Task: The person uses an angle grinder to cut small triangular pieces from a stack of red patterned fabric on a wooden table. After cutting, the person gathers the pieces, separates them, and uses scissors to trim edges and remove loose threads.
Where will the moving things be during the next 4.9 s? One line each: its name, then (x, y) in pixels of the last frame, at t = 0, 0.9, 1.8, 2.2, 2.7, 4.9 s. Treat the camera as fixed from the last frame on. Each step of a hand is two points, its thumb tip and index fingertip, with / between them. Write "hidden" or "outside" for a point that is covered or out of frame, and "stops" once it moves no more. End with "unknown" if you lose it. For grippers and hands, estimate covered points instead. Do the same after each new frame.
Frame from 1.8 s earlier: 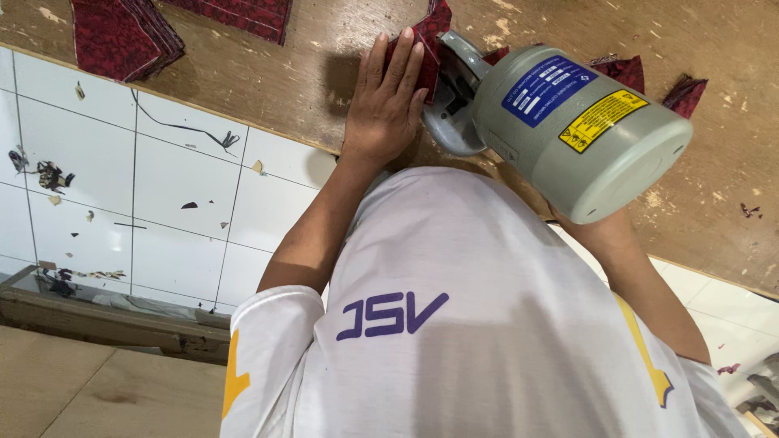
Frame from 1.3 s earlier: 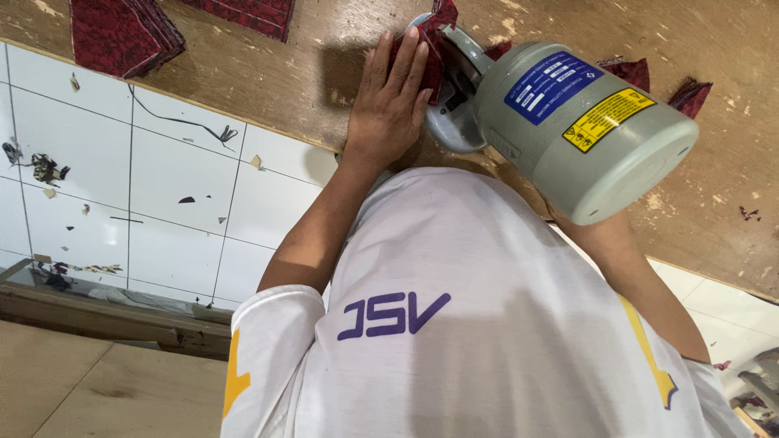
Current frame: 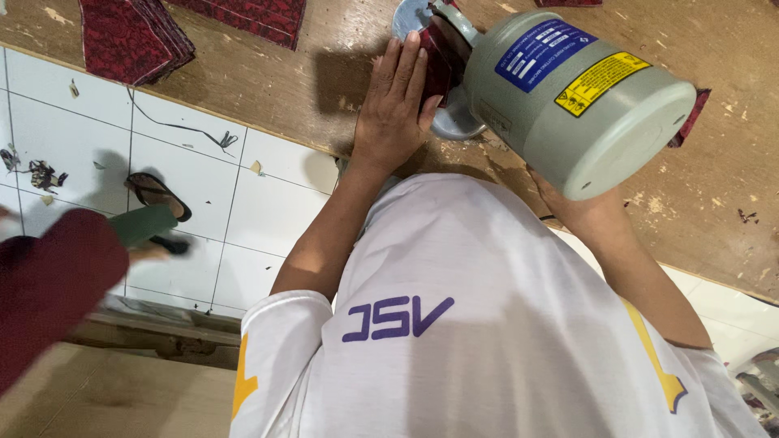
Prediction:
grey-green electric rotary fabric cutter: (557, 95) (545, 59) (681, 211) (710, 212) (598, 163) (541, 69)
small stack of red pentagonal fabric pieces: (428, 67) (422, 92) (411, 109) (415, 108) (404, 107) hidden
left hand: (437, 97)/(421, 49) (428, 116)/(410, 70) (397, 124)/(395, 88) (400, 124)/(398, 86) (389, 122)/(383, 81) (395, 119)/(381, 94)
right hand: (533, 155)/(529, 146) (523, 139)/(523, 121) (618, 244)/(615, 238) (638, 249)/(635, 240) (557, 219)/(559, 212) unknown

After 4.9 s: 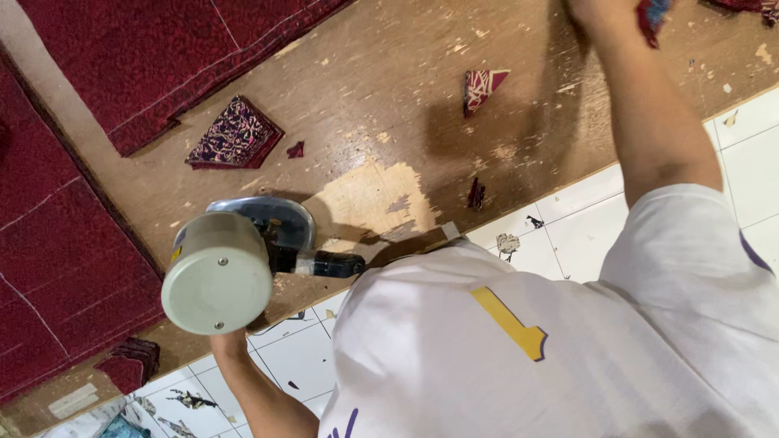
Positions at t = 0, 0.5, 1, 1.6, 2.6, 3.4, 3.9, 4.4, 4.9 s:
small stack of red pentagonal fabric pieces: hidden (228, 280) (218, 288) (156, 370) (90, 362) (108, 353) hidden hidden hidden
thick stack of red pentagonal fabric pieces: (130, 364) (130, 364) (130, 364) (130, 364) (130, 364) (132, 354) (77, 391) (38, 418) (59, 405)
left hand: (236, 290)/(224, 280) (236, 274)/(226, 269) (220, 294)/(202, 295) (157, 383)/(139, 368) (82, 375)/(57, 366) (123, 355)/(109, 355) (82, 409)/(49, 384) (3, 431)/(40, 383) (29, 408)/(69, 374)

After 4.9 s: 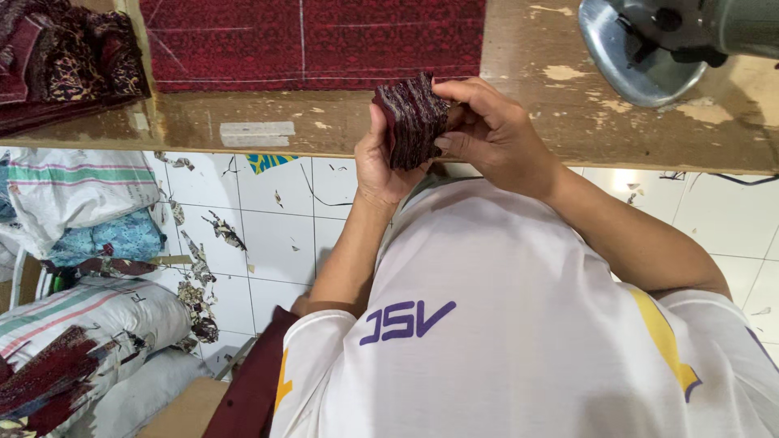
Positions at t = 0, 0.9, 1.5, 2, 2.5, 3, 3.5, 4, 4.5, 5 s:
thick stack of red pentagonal fabric pieces: (410, 119) (565, 199) (664, 232) outside outside outside outside outside outside outside
left hand: (368, 104)/(424, 93) (568, 199)/(570, 159) (701, 229)/(682, 169) outside outside outside outside outside outside outside
right hand: (440, 146)/(433, 92) (597, 245)/(620, 178) (710, 252)/(749, 211) outside outside outside outside outside outside outside

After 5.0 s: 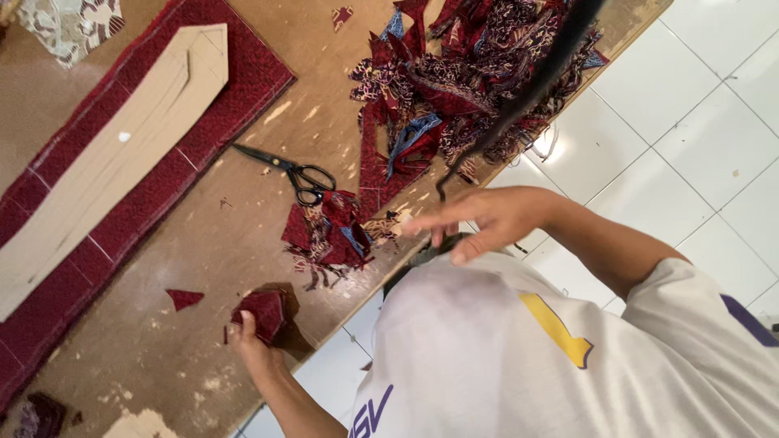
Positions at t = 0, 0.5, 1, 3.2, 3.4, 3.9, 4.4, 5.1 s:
thick stack of red pentagonal fabric pieces: (260, 315) (330, 255) (383, 241) (431, 81) (427, 79) (423, 6) (410, 2) outside
left hand: (244, 309)/(245, 299) (299, 272)/(310, 239) (348, 259)/(363, 228) (410, 77)/(404, 78) (406, 71)/(400, 73) outside/(397, 5) outside/(390, 2) outside
right hand: (457, 262)/(405, 226) (457, 203)/(399, 192) (451, 202)/(407, 212) outside outside outside outside outside

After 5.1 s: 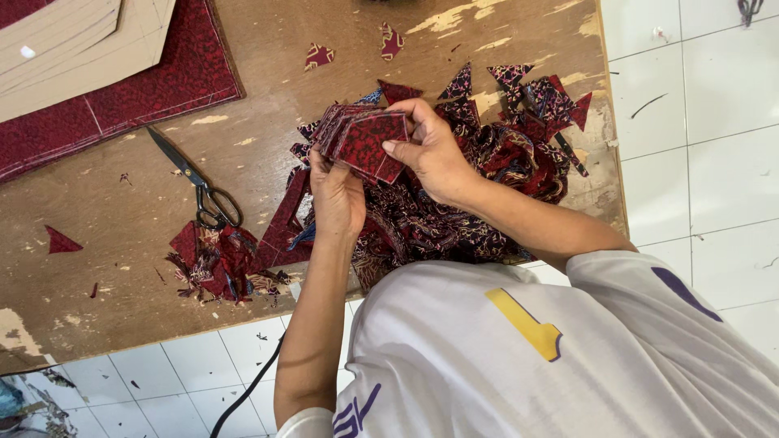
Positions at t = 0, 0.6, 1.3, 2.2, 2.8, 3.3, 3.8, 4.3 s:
thick stack of red pentagonal fabric pieces: (359, 141) (364, 138) (363, 138) (363, 153) (281, 95) (287, 27) (408, 57) (433, 65)
dark red pentagonal fabric piece: hidden hidden hidden hidden hidden hidden outside (510, 50)
left hand: (349, 152)/(330, 132) (353, 149)/(337, 126) (361, 169)/(331, 127) (356, 159)/(339, 142) (267, 88)/(269, 74) outside (400, 37)/(406, 32) (422, 53)/(425, 41)
right hand: (385, 146)/(385, 115) (392, 142)/(394, 110) (382, 149)/(386, 117) (382, 164)/(391, 126) (518, 55)/(517, 50) unknown

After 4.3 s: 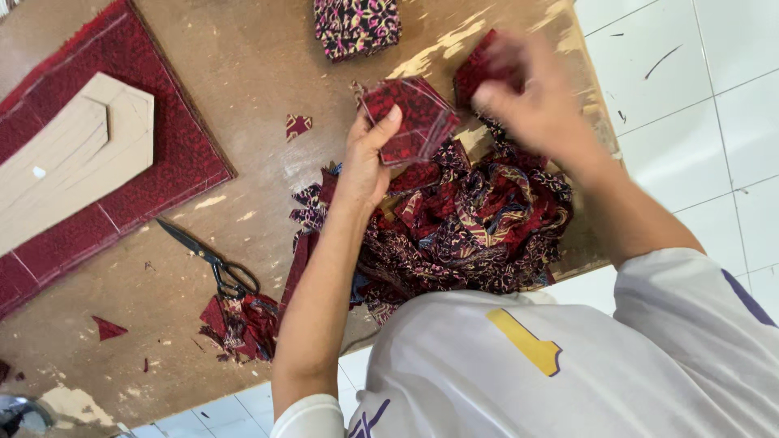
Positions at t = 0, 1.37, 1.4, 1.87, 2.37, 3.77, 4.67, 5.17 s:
dark red pentagonal fabric piece: (489, 71) (452, 94) (452, 94) (461, 104) (472, 116) (363, 343) (346, 372) (367, 360)
large heap of patterned fabric scraps: (450, 225) (450, 225) (450, 225) (450, 225) (450, 225) (436, 249) (435, 288) (417, 280)
left hand: (394, 113)/(396, 95) (317, 244)/(314, 228) (314, 246)/(311, 230) (359, 248)/(330, 227) (361, 278)/(342, 260) (343, 377)/(342, 367) (333, 407)/(322, 388) (356, 396)/(349, 375)

